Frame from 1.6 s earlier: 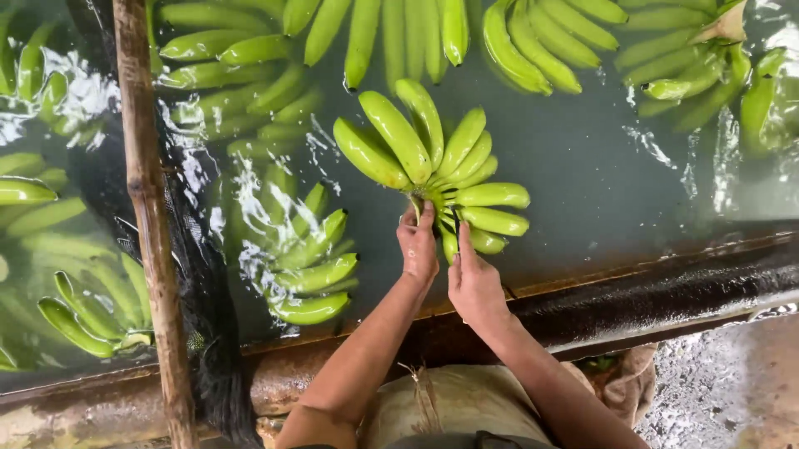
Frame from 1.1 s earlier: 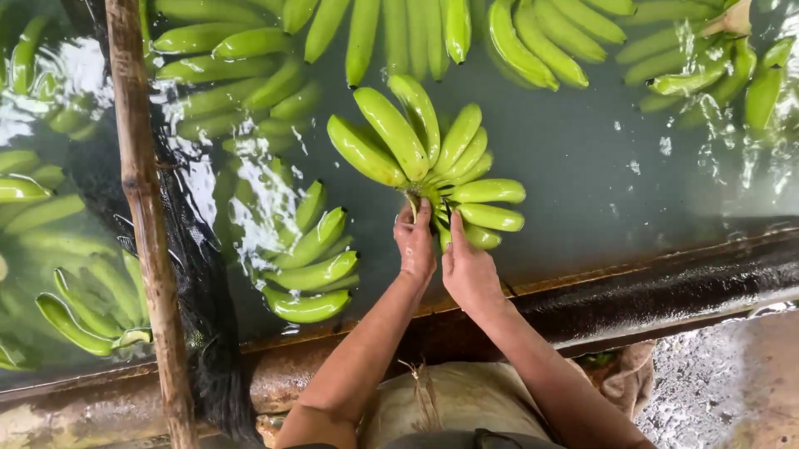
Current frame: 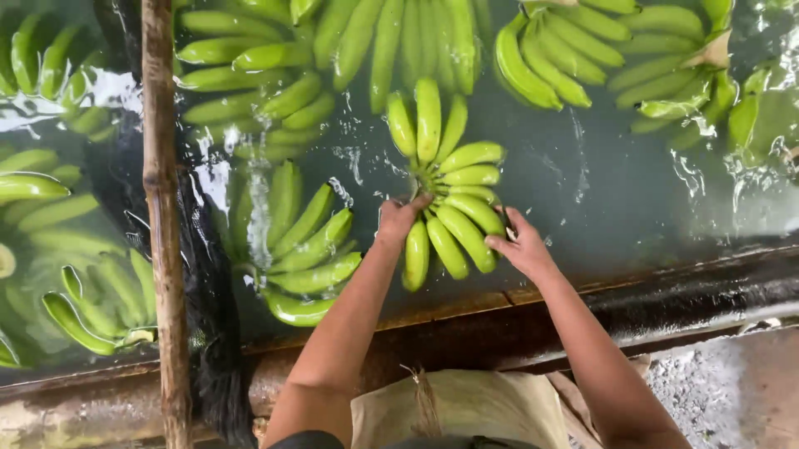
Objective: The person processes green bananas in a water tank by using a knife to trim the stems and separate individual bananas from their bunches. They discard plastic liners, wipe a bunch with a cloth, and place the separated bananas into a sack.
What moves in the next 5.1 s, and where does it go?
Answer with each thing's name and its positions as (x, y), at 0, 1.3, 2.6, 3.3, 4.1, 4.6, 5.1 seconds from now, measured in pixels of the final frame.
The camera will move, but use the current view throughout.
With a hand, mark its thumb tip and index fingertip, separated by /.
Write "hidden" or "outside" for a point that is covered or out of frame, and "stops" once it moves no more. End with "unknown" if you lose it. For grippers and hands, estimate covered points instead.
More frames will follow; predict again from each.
small curved knife: (507, 226) (558, 233) (555, 188) outside (532, 203) (519, 172) (498, 196)
large green banana bunch: (444, 187) (453, 185) (460, 176) (458, 159) (463, 161) (458, 158) (455, 161)
curved green banana: hidden hidden (541, 161) (554, 124) (567, 129) (559, 103) (546, 114)
left hand: (427, 196)/(424, 197) (442, 214)/(435, 204) (446, 220)/(432, 202) (477, 219)/(454, 200) (413, 214)/(423, 212) (429, 223)/(436, 218) (443, 232)/(436, 216)
right hand: (486, 234)/(497, 210) (575, 260)/(579, 251) (529, 186)/(551, 190) (736, 344)/(741, 351) (534, 216)/(526, 221) (519, 178)/(511, 189) (504, 170)/(497, 186)

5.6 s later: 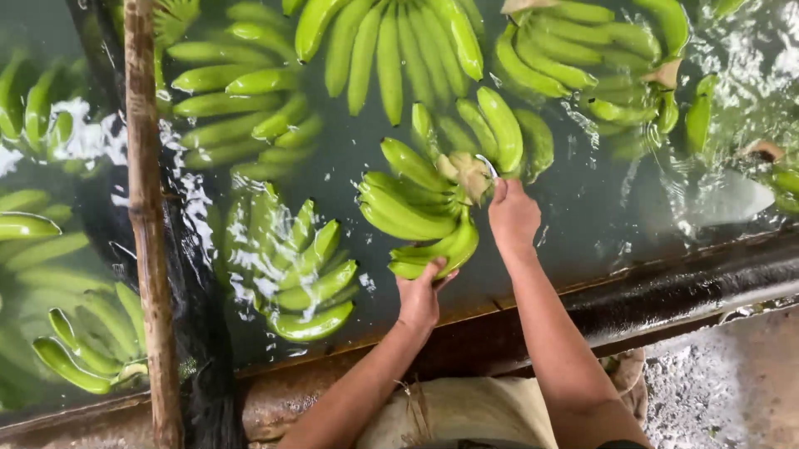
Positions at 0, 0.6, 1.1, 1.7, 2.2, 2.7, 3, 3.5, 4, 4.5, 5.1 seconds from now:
small curved knife: (493, 176) (489, 227) (497, 171) (444, 204) (426, 211) (479, 215) (454, 223) (535, 314) (612, 335) (682, 355) (645, 321)
large green banana bunch: (443, 187) (443, 183) (444, 195) (422, 198) (423, 197) (447, 199) (446, 215) (446, 215) (429, 209) (424, 220) (399, 233)
single green banana: hidden hidden (374, 232) (349, 201) (350, 179) (432, 217) (395, 218) (544, 269) (674, 398) hidden hidden
left hand: (441, 262)/(424, 242) (455, 252)/(417, 236) (402, 246)/(394, 223) (382, 219)/(369, 213) (377, 205)/(364, 198) (434, 245)/(412, 225) (408, 244)/(396, 237) (518, 297)/(503, 261) (432, 215)/(397, 218) (405, 219)/(402, 210) (406, 217)/(410, 206)
right hand: (500, 182)/(505, 191) (500, 223)/(500, 241) (480, 179)/(512, 160) (449, 201)/(465, 203) (432, 213)/(451, 215) (443, 241)/(480, 207) (441, 232)/(449, 218) (541, 267)/(550, 265) (695, 397)/(709, 429) (674, 341)/(683, 338) (633, 318)/(640, 324)

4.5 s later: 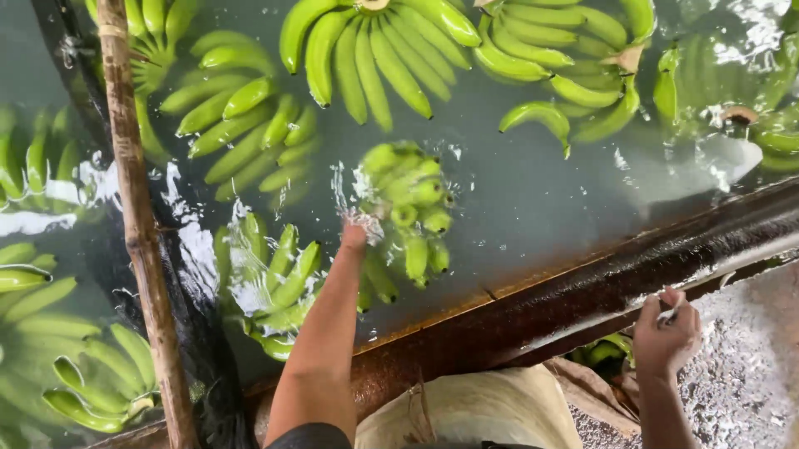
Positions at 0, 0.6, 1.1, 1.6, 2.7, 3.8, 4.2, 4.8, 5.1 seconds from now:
small curved knife: (665, 313) (624, 284) (565, 282) (404, 243) (398, 234) (395, 232) (500, 226) (458, 211) (496, 199)
large green banana bunch: (399, 212) (357, 230) (381, 208) (362, 204) (363, 202) (367, 208) (375, 211) (364, 220) (365, 220)
single green banana: hidden hidden hidden hidden hidden (411, 223) (429, 210) (419, 209) (448, 171)
left hand: (383, 213)/(379, 205) (371, 212)/(376, 201) (373, 211)/(378, 213) (366, 217)/(367, 232) (370, 217)/(373, 232) (373, 206)/(376, 210) (365, 212)/(359, 217) (361, 223)/(363, 224) (364, 221)/(356, 231)
right hand: (656, 301)/(665, 296) (612, 283)/(620, 288) (569, 279)/(554, 268) (405, 257)/(413, 260) (401, 249)/(411, 247) (398, 242)/(408, 241) (464, 239)/(478, 230) (434, 218)/(439, 205) (481, 196)/(486, 181)

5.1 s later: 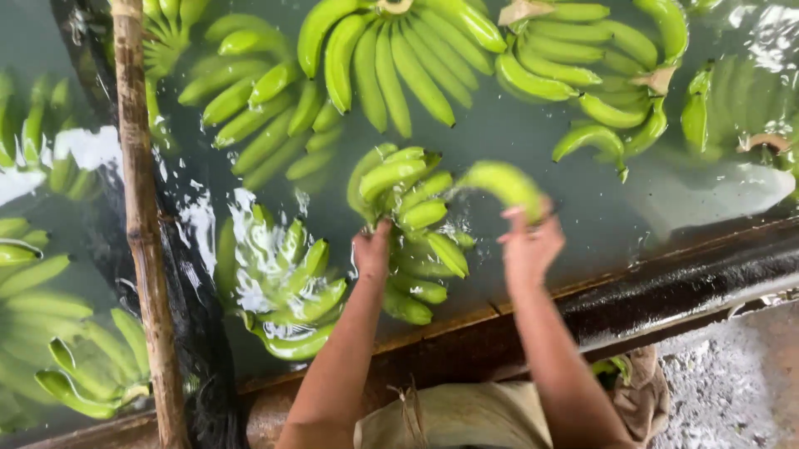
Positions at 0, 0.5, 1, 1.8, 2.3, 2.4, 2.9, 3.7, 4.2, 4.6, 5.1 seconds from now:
small curved knife: (527, 209) (587, 195) (581, 197) (682, 271) (751, 321) (766, 331) (694, 332) (666, 186) (653, 212) (635, 266) (644, 223)
large green banana bunch: (409, 224) (401, 217) (361, 212) (381, 246) (452, 270) stops
single green banana: (506, 183) (579, 143) (577, 145) outside (767, 405) (767, 405) (767, 405) hidden hidden hidden hidden
white plastic liner sheet: (724, 193) (724, 193) (724, 193) (724, 193) (724, 193) (724, 193) (724, 193) (700, 180) (693, 184) (596, 219) (517, 202)
left hand: (388, 219)/(377, 228) (376, 247)/(354, 234) (329, 256)/(312, 254) (318, 260)/(295, 256) (325, 274)/(290, 256) (332, 277)/(304, 255) (427, 266)/(409, 248) (402, 277)/(382, 261) (516, 266)/(503, 220) (558, 250)/(543, 190) (452, 209)/(466, 193)
right hand: (516, 206)/(522, 191) (611, 153)/(597, 156) (609, 152)/(594, 152) (763, 399)/(740, 398) (743, 348)/(735, 344) (755, 324)/(748, 319) (688, 316)/(694, 314) (646, 170)/(640, 176) (625, 204)/(645, 200) (593, 278)/(597, 252) (609, 220)/(621, 183)

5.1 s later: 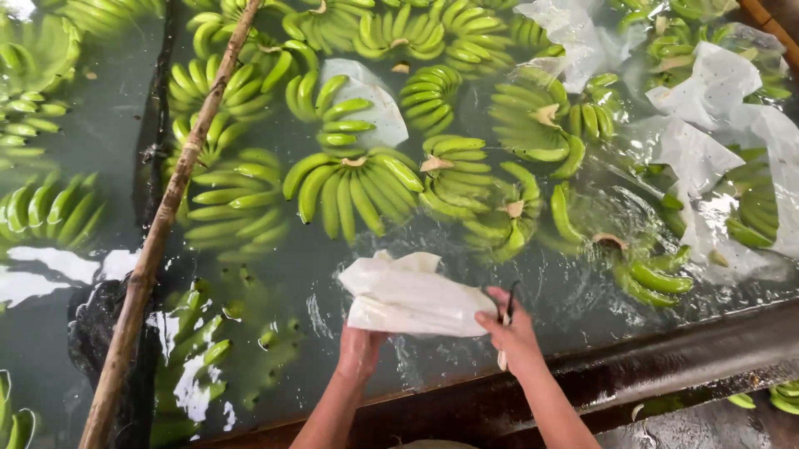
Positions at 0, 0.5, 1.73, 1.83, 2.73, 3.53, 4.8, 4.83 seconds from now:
small curved knife: (507, 319) (469, 318) (530, 323) (540, 347) hidden outside (538, 332) (538, 332)
beige woven sack: (548, 448) (548, 448) (548, 448) (548, 448) outside outside hidden hidden
left hand: (366, 301)/(382, 294) (385, 313)/(403, 303) unknown
right hand: (479, 314)/(490, 291) (444, 325)/(436, 313) (510, 320)/(508, 327) (519, 338)/(516, 344) outside outside (543, 338)/(546, 310) (543, 338)/(546, 311)

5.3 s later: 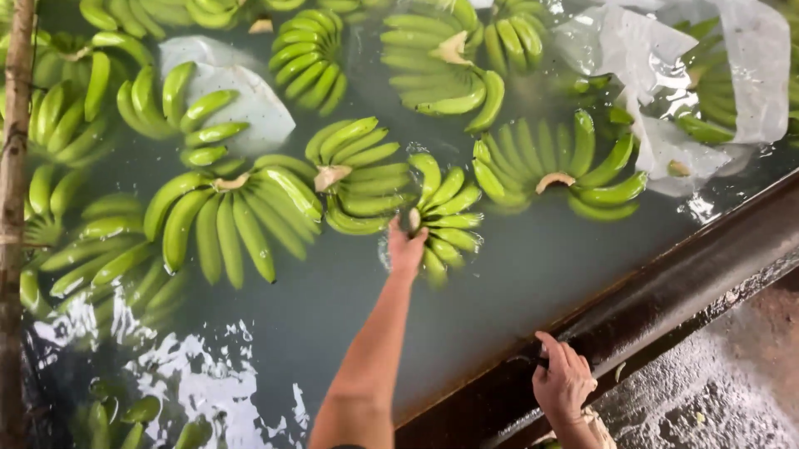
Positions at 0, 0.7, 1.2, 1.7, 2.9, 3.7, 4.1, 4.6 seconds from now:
small curved knife: (539, 360) (543, 360) (549, 356) (551, 351) (558, 360) (381, 338) (383, 366) (377, 386)
small green banana bunch: (443, 218) (396, 308) (371, 299) (338, 304) (324, 314) (330, 325) (328, 349) (338, 355)
left hand: (424, 230)/(396, 215) (353, 306)/(374, 300) (346, 293)/(337, 280) (346, 346)/(297, 332) (290, 348)/(301, 333) (280, 364)/(308, 347) (328, 349)/(323, 339) (325, 349)/(330, 335)
right hand: (549, 362)/(541, 331) (548, 348)/(541, 336) (557, 356)/(549, 336) (558, 350)/(550, 333) (565, 354)/(558, 346) (360, 345)/(363, 338) (357, 363)/(360, 367) (355, 396)/(362, 397)

